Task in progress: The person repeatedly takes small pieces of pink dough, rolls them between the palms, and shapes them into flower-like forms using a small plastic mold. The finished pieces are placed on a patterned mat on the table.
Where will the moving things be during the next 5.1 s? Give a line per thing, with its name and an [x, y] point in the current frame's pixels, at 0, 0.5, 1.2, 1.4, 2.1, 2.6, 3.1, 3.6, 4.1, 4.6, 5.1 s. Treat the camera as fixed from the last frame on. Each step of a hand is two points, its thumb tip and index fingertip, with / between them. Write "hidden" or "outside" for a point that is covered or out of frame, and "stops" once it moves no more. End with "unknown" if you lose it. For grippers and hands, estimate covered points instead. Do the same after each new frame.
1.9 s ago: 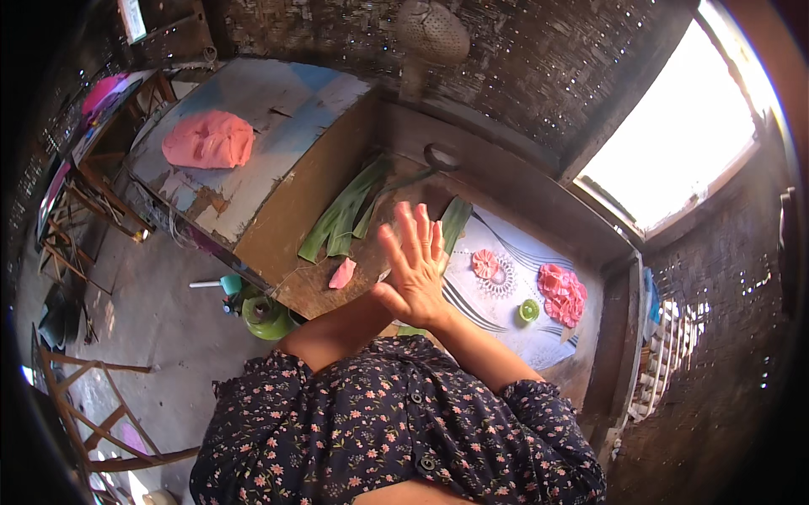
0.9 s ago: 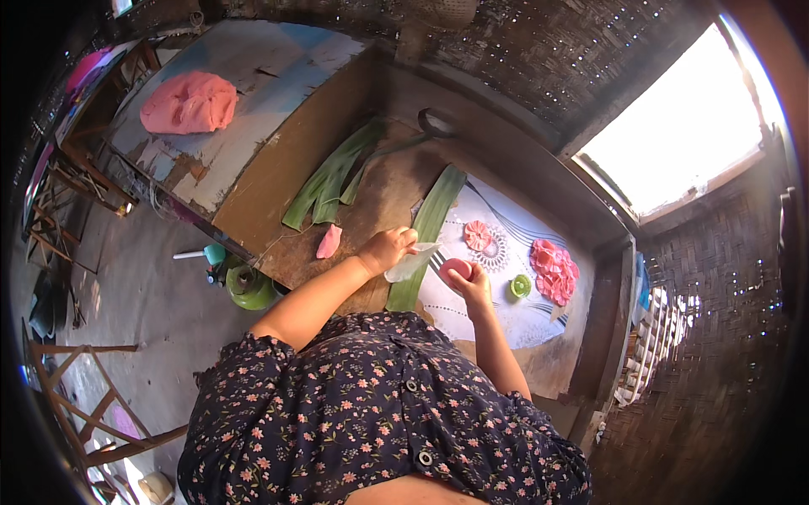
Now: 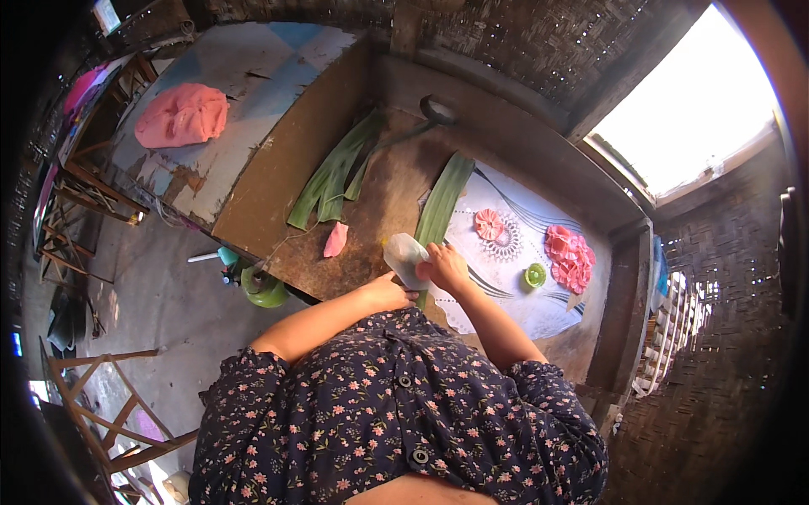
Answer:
clear round plastic sheet: [407, 260] [410, 254] [453, 175] [454, 171] [417, 246] [433, 280] stops
pink dough piece shaped into a small flower: [423, 269] [423, 268] [455, 176] [457, 177] [449, 254] [410, 205] [413, 193] [440, 208] [442, 215] [436, 259] [428, 245]
left hand: [400, 307]/[410, 306] [399, 315]/[405, 316] [395, 313]/[405, 318] [406, 310]/[410, 304] [438, 256]/[445, 197] [407, 206]/[406, 187] [404, 199]/[402, 181] [423, 220]/[423, 201] [417, 228]/[420, 214] [426, 206]/[439, 245] [417, 205]/[432, 237]
right hand: [420, 268]/[430, 254] [418, 274]/[435, 250] [452, 176]/[467, 163] [452, 166]/[470, 162] [460, 240]/[462, 242] [426, 282]/[429, 268] [398, 287]/[404, 236] [412, 252]/[440, 200] [434, 241]/[463, 201] [466, 247]/[452, 208] [450, 231]/[456, 207]

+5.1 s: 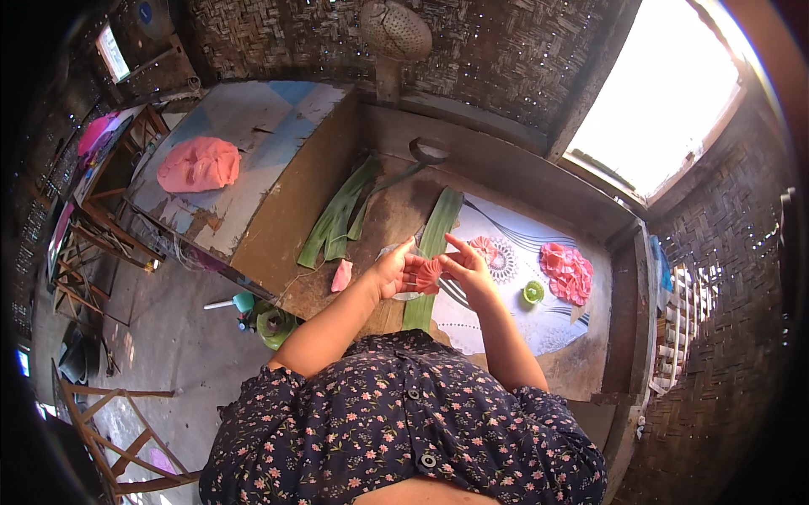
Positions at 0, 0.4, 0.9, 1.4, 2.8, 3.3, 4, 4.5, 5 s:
pink dough piece shaped into a small flower: [425, 273] [424, 265] [425, 254] [419, 253] [377, 253] [387, 252] [396, 263] [385, 263] [390, 248]
pleated pink dough flower: [483, 249] [483, 249] [483, 249] [483, 249] [483, 249] [483, 249] [483, 249] [483, 249] [474, 229]
left hand: [411, 237]/[429, 266] [404, 234]/[430, 254] [405, 235]/[419, 241] [419, 252]/[420, 239] [364, 237]/[374, 236] [395, 257]/[394, 243] [396, 257]/[385, 238] [371, 248]/[386, 255] [350, 238]/[387, 240]
right hand: [442, 256]/[447, 236] [454, 254]/[456, 241] [445, 254]/[441, 254] [438, 258]/[445, 241] [401, 255]/[389, 256] [403, 253]/[399, 239] [404, 255]/[404, 222] [493, 250]/[501, 252] [467, 231]/[471, 227]

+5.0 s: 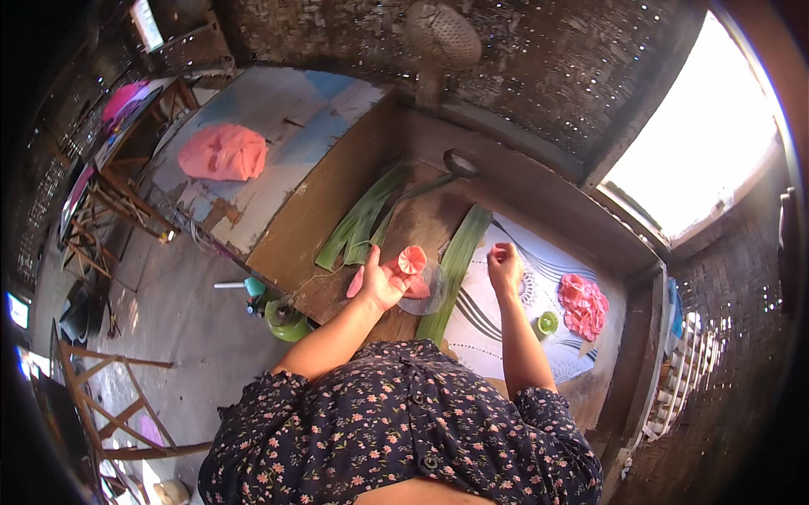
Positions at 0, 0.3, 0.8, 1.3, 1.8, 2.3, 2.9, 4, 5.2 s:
pink dough piece shaped into a small flower: [412, 260] [428, 253] [432, 254] [428, 251] [436, 259] [448, 268] [452, 269] [414, 294] [417, 305]
pleated pink dough flower: [499, 252] [394, 284] [390, 295] [386, 295] [392, 297] [400, 305] [401, 303] [403, 296] [412, 307]
left hand: [373, 245]/[409, 251] [391, 246]/[425, 242] [391, 241]/[433, 245] [387, 238]/[428, 244] [400, 243]/[439, 252] [406, 248]/[447, 257] [404, 244]/[428, 251] [390, 236]/[417, 227] [400, 266]/[430, 241]
right hand: [491, 252]/[496, 249] [418, 272]/[419, 259] [473, 272]/[482, 256] [536, 336]/[552, 319] [548, 310]/[553, 312] [451, 286]/[458, 266] [461, 283]/[447, 275] [402, 351]/[417, 297] [418, 304]/[412, 280]

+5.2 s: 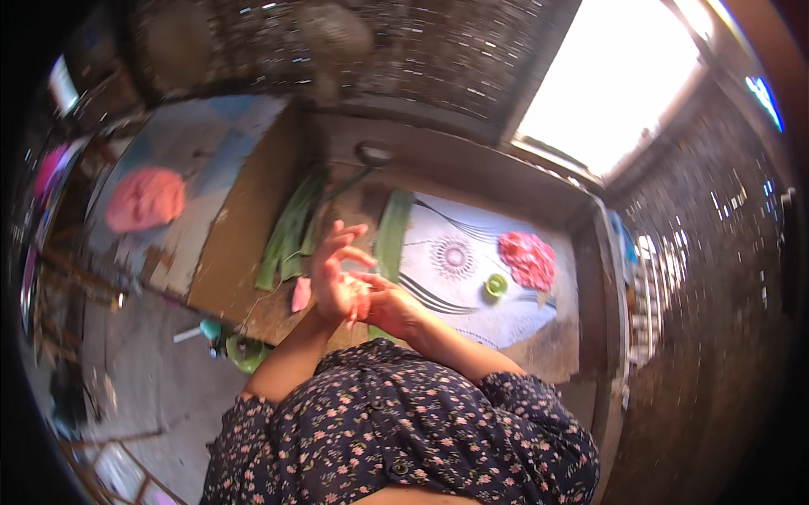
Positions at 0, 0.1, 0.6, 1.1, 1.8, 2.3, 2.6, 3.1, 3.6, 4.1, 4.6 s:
pink dough piece shaped into a small flower: [358, 300] [355, 299] [369, 279] [512, 261] [513, 265] hidden hidden hidden hidden hidden hidden
pleated pink dough flower: [353, 303] [349, 302] [365, 282] [511, 263] [513, 267] hidden hidden hidden hidden hidden hidden
pink dough scrap: hidden hidden hidden [352, 285] [352, 285] [352, 285] [352, 285] [352, 285] [352, 284] [352, 283] [361, 261]
small oblong pink dough lump: [301, 294] [301, 294] [301, 294] [301, 294] [301, 294] [301, 294] [301, 294] [301, 294] [303, 292] [305, 289] [357, 283]
left hand: [328, 266]/[351, 235] [324, 269]/[349, 239] [379, 308]/[397, 264] [312, 286]/[301, 245] [294, 292]/[280, 255] [275, 251]/[298, 229] [295, 233]/[321, 213] [375, 286]/[350, 221] [238, 272]/[271, 231] [316, 298]/[295, 286] [349, 289]/[354, 280]
right hand: [360, 300]/[349, 278] [356, 300]/[346, 277] [377, 277]/[384, 242] [516, 260]/[525, 242] [498, 303]/[493, 286] [465, 284]/[468, 255] [357, 330]/[337, 292] [332, 306]/[326, 231] [301, 352]/[268, 305] [357, 288]/[352, 283] [367, 246]/[356, 246]

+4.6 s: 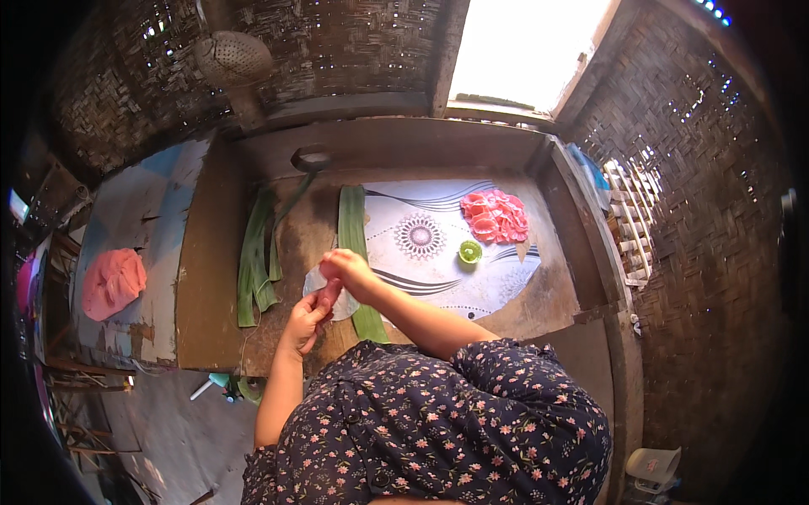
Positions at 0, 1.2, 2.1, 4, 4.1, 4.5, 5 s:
pink dough scrap: [329, 270] [306, 258] hidden [342, 298] [348, 283] [339, 294] [380, 266]
small oblong pink dough lump: [327, 295] [291, 317] stops
left hand: [324, 301]/[327, 291] [278, 286]/[263, 260] [206, 299]/[220, 228] [299, 252]/[333, 214] [301, 246]/[347, 222] [293, 257]/[341, 229] [326, 273]/[304, 273]
right hand: [329, 254]/[319, 257] [318, 258]/[297, 271] [219, 354]/[221, 194] [279, 260]/[300, 203] [314, 222]/[301, 194] [335, 210]/[306, 200] [380, 256]/[377, 257]

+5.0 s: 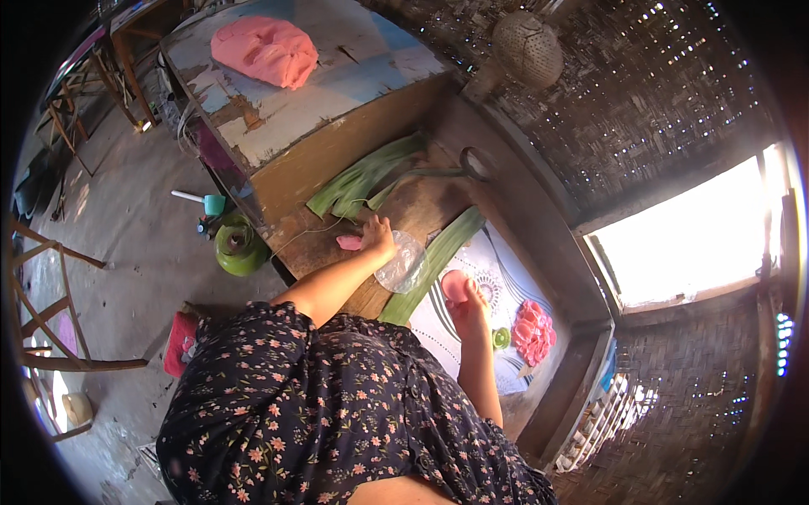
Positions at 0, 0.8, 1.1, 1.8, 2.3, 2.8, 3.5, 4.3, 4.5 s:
clear round plastic sheet: [399, 263] [429, 265] [423, 273] [396, 284] [409, 267] [437, 233] [431, 258] [430, 285] [411, 283]
pink dough scrap: [455, 285] [451, 290] [436, 281] [405, 289] [418, 277] [445, 243] [439, 248] [486, 286] [494, 295]
left hand: [399, 242]/[384, 224] [422, 260]/[420, 251] [415, 252]/[415, 239] [364, 327]/[377, 327] [353, 332]/[366, 334] [350, 329]/[366, 329] [341, 334]/[360, 332] [416, 282]/[413, 244] [413, 280]/[429, 229]
right hand: [465, 281]/[461, 278] [439, 289]/[452, 287] [426, 281]/[424, 273] [409, 285]/[418, 281] [411, 280]/[434, 269] [444, 231]/[464, 227] [436, 244]/[454, 232] [501, 271]/[493, 276] [506, 281]/[495, 288]

